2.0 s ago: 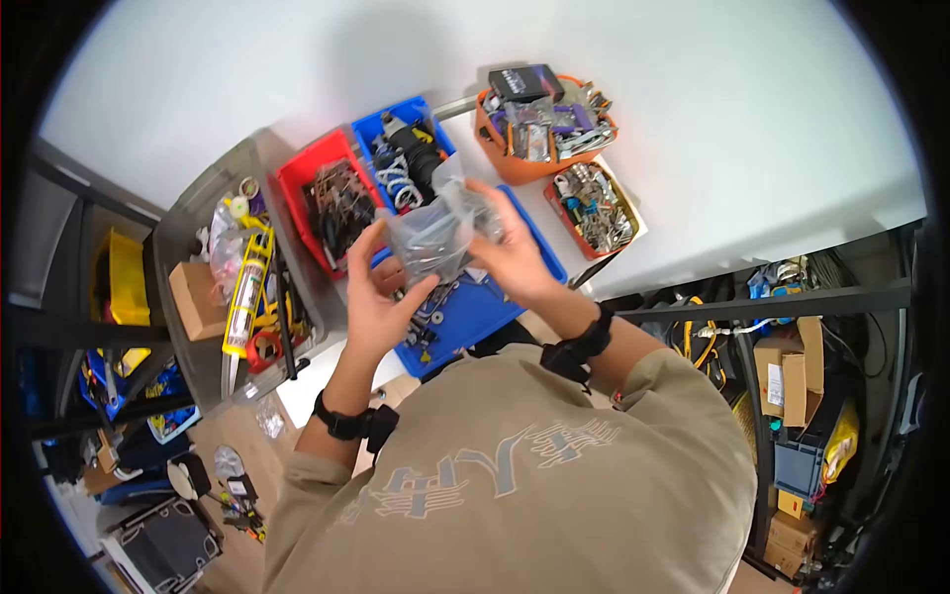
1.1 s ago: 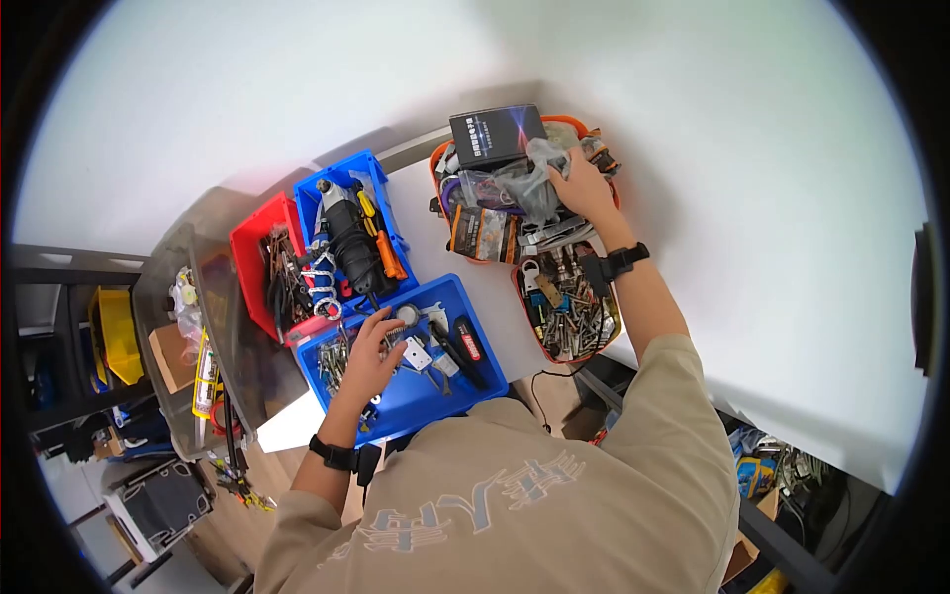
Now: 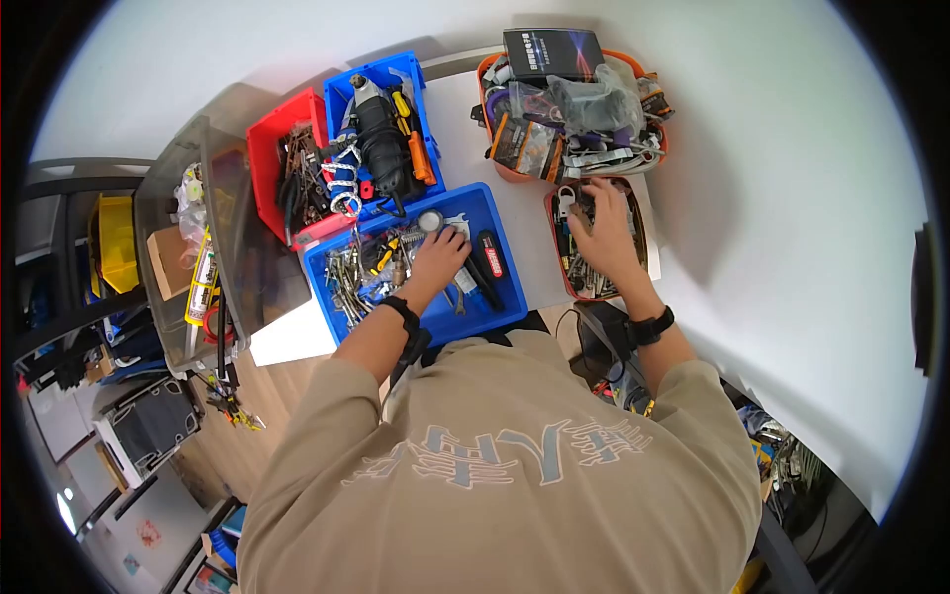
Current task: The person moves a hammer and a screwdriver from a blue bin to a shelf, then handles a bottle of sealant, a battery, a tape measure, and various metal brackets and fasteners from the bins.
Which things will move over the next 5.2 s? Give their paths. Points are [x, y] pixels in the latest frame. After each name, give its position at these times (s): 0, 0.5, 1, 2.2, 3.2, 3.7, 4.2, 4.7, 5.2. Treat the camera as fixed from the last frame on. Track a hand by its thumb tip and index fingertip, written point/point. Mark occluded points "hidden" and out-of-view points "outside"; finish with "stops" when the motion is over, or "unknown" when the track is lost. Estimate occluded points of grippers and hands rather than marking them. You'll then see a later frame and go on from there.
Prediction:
long black hand tool: [481, 281] [466, 284] [377, 266] hidden hidden hidden hidden hidden hidden
clear plastic bag of black parts: hidden hidden hidden hidden [371, 275] [321, 310] [388, 299] [629, 166] [632, 78]
left hand: [457, 254]/[467, 240] [423, 272]/[424, 267] [303, 253]/[300, 242] [277, 364]/[278, 356] [296, 366]/[300, 353] [312, 353]/[306, 293] [370, 325]/[373, 311] [498, 258]/[509, 209] [473, 257]/[476, 230]
right hand: [575, 218]/[590, 187] [501, 275]/[503, 247] [412, 298]/[411, 275] [359, 276]/[356, 256] [384, 265]/[400, 269] [381, 287]/[358, 279] [423, 272]/[391, 276] [642, 142]/[650, 139] [636, 71]/[658, 69]

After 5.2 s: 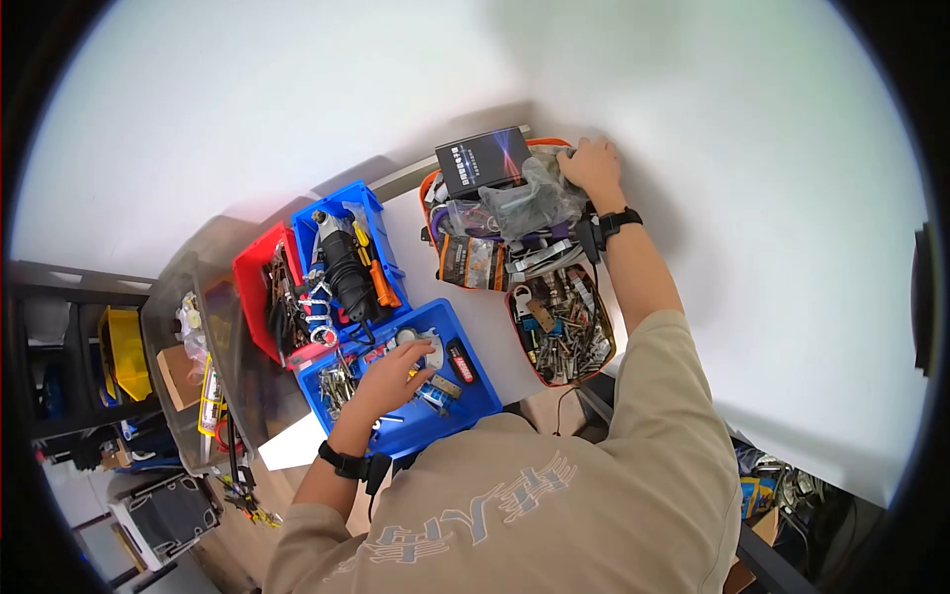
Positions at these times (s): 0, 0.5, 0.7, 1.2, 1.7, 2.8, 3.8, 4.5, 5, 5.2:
clear plastic bag of black parts: [561, 163] [551, 163] [560, 165] [552, 171] [557, 185] hidden hidden hidden hidden hidden
black battery with red label: [460, 362] [460, 362] [460, 362] [460, 362] [464, 365] [325, 218] [347, 216] stops
left hand: [432, 375]/[432, 351] [430, 386]/[430, 370] [423, 392]/[423, 376] [416, 389]/[411, 370] [471, 388]/[455, 338] [316, 424]/[288, 396] [337, 426]/[328, 408] [341, 419]/[333, 405] [358, 420]/[351, 405] [361, 421]/[353, 405]
right hand: [564, 155]/[586, 144] [556, 172]/[576, 154] [571, 165]/[582, 148] [556, 191]/[573, 160] [561, 277]/[580, 237] [333, 232]/[327, 206] [334, 287]/[328, 270] [384, 386]/[382, 363] [397, 382]/[389, 370] [395, 383]/[391, 373]

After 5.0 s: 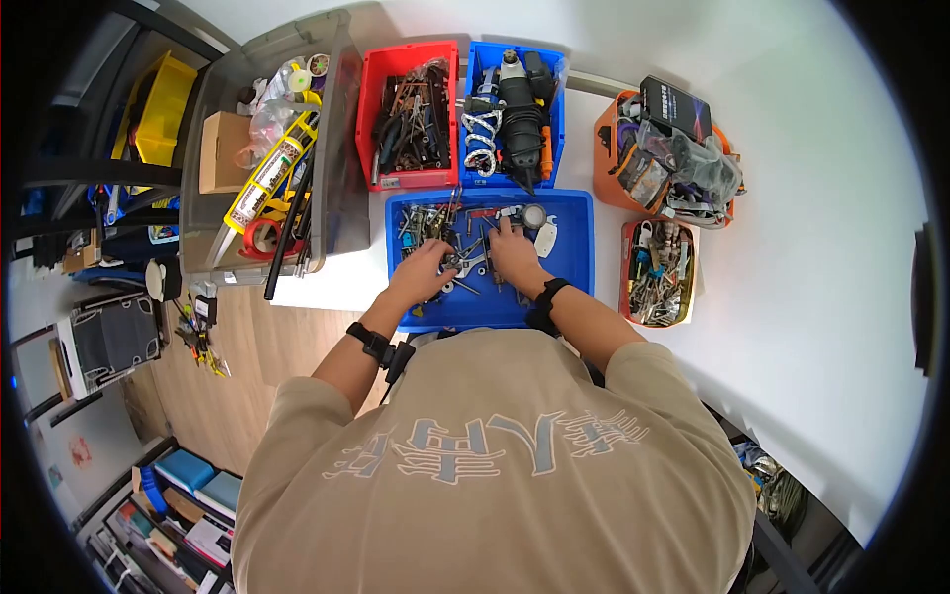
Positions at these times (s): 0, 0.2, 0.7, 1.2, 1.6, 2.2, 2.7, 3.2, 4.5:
yellow and black screwdriver: [504, 239] [502, 239] [544, 239] [570, 230] [555, 237] [569, 242] [586, 241] [411, 170] [430, 137]
small round black part: hidden hidden [562, 222] [591, 220] [667, 209] [679, 192] hidden hidden hidden
short silver metal socket: hidden hidden [558, 249] [566, 241] [571, 235] [586, 240] [612, 232] [597, 232] hidden
left hand: [453, 272]/[449, 253] [462, 273]/[458, 254] [550, 281]/[545, 231] [582, 249]/[584, 219] [564, 248]/[562, 225] [578, 250]/[575, 229] [598, 247]/[599, 227] [428, 171]/[415, 169] [394, 115]/[392, 120]
right hand: [500, 252]/[497, 236] [505, 251]/[505, 238] [570, 234]/[555, 222] [597, 235]/[592, 220] [670, 224]/[674, 219] [686, 201]/[687, 196] [614, 248]/[604, 218] [600, 244]/[599, 227] [575, 276]/[575, 263]

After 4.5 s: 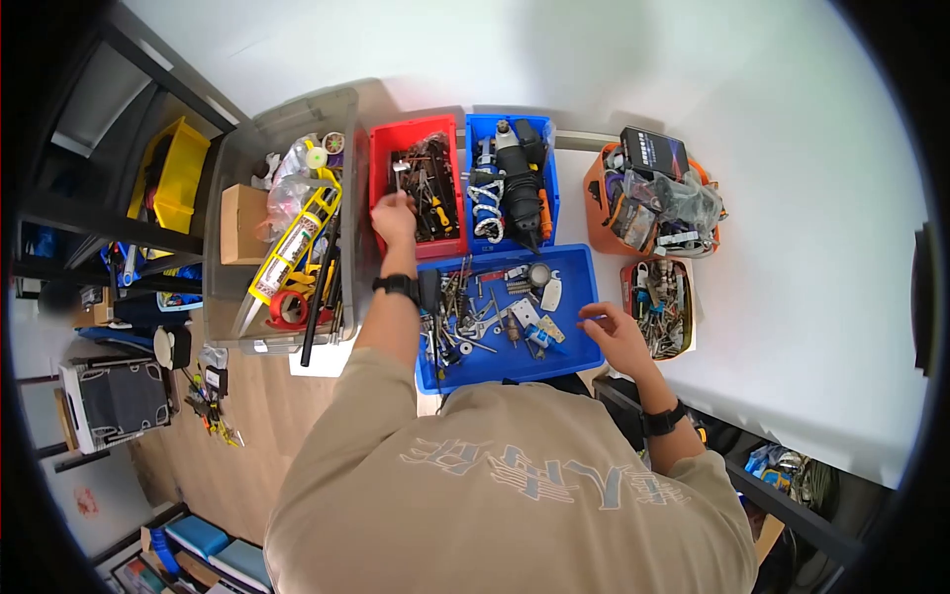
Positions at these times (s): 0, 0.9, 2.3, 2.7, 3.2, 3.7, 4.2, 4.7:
left hand: [404, 190]/[402, 195] [475, 321]/[471, 314] [225, 300]/[214, 295] [240, 299]/[241, 297] [238, 300]/[240, 300] [238, 301]/[240, 302] [234, 303]/[237, 303] [332, 346]/[327, 327]
right hand: [586, 322]/[584, 310] [534, 285]/[549, 260] [442, 354]/[432, 340] [465, 346]/[464, 328] [426, 308]/[457, 288] [458, 274]/[476, 271] [470, 286]/[474, 281] [468, 294]/[465, 288]

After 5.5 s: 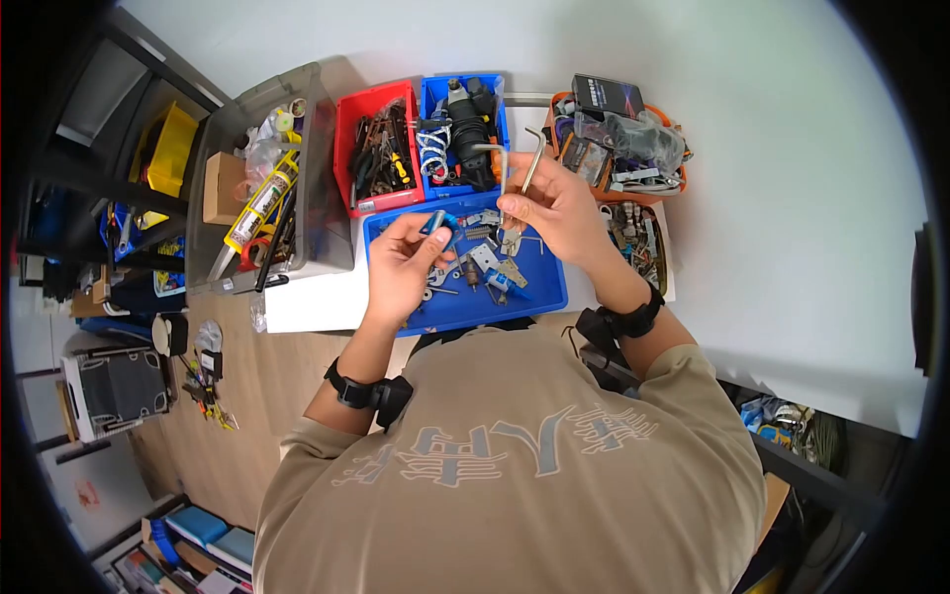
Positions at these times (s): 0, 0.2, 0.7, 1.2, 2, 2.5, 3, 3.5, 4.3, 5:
metal hex keys on a ring: [518, 169] [527, 171] [370, 168] [352, 150] hidden hidden hidden hidden hidden hidden
small blue metal plate: [444, 223] [425, 232] [302, 247] [242, 259] [392, 213] [509, 203] [571, 243] [591, 254] [633, 240] hidden
short silver metal rod: [436, 221] [416, 233] [292, 246] [235, 259] [384, 212] [522, 213] [630, 266] hidden hidden hidden
left hand: [446, 231]/[446, 222] [428, 239]/[429, 235] [298, 249]/[302, 245] [237, 262]/[246, 258] [387, 212]/[400, 225] [495, 198]/[503, 216] [568, 234]/[562, 249] [587, 249]/[581, 252] [510, 245]/[504, 241] [454, 276]/[445, 266]
right hand: [502, 197]/[496, 163] [505, 200]/[497, 156] [386, 195]/[378, 176] [369, 157]/[374, 143] [395, 197]/[391, 197] [551, 202]/[541, 196] [646, 269]/[642, 260] [635, 296]/[640, 288] [635, 242]/[633, 237] [511, 285]/[518, 257]

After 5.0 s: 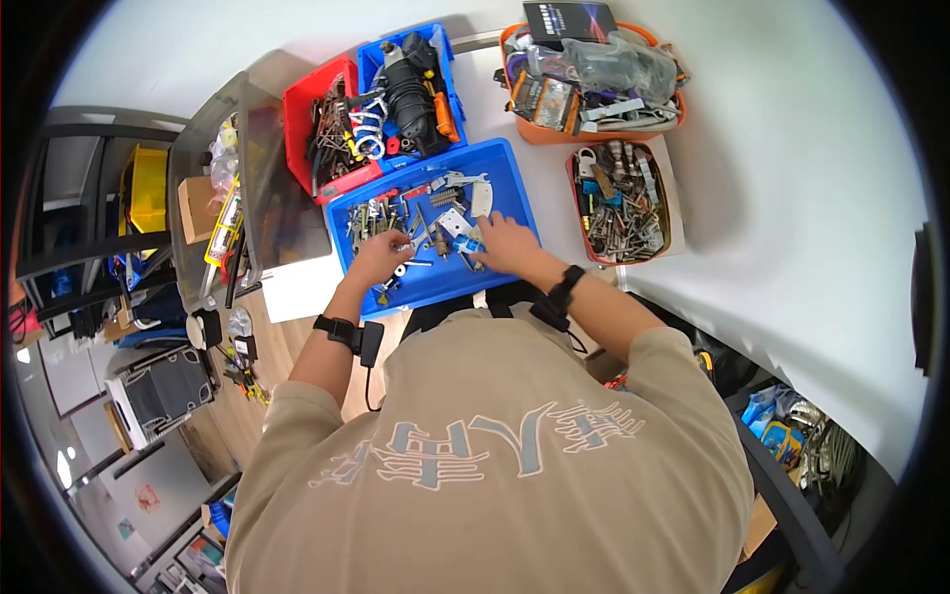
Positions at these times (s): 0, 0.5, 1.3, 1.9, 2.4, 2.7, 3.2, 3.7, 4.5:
blue and white glue bottle: [469, 245] [469, 240] [344, 214] [368, 230] [591, 197] [634, 232] [621, 204] [608, 185] [508, 195]
brass hinge plate: hidden hidden [370, 228] [380, 249] [450, 222] [496, 214] [563, 215] hidden hidden
left hand: [412, 254]/[405, 243] [390, 267]/[385, 255] [333, 270]/[313, 205] [334, 297]/[317, 225] [445, 258]/[433, 188] [498, 251]/[496, 182] [565, 248]/[578, 176] [529, 221]/[525, 176] [492, 233]/[480, 192]
right hand: [475, 255]/[482, 222] [470, 257]/[478, 230] [322, 234]/[331, 221] [341, 244]/[353, 232] [572, 207]/[585, 204] [625, 240]/[636, 245] [592, 220]/[591, 216] [608, 197]/[616, 181] [573, 190]/[564, 151]

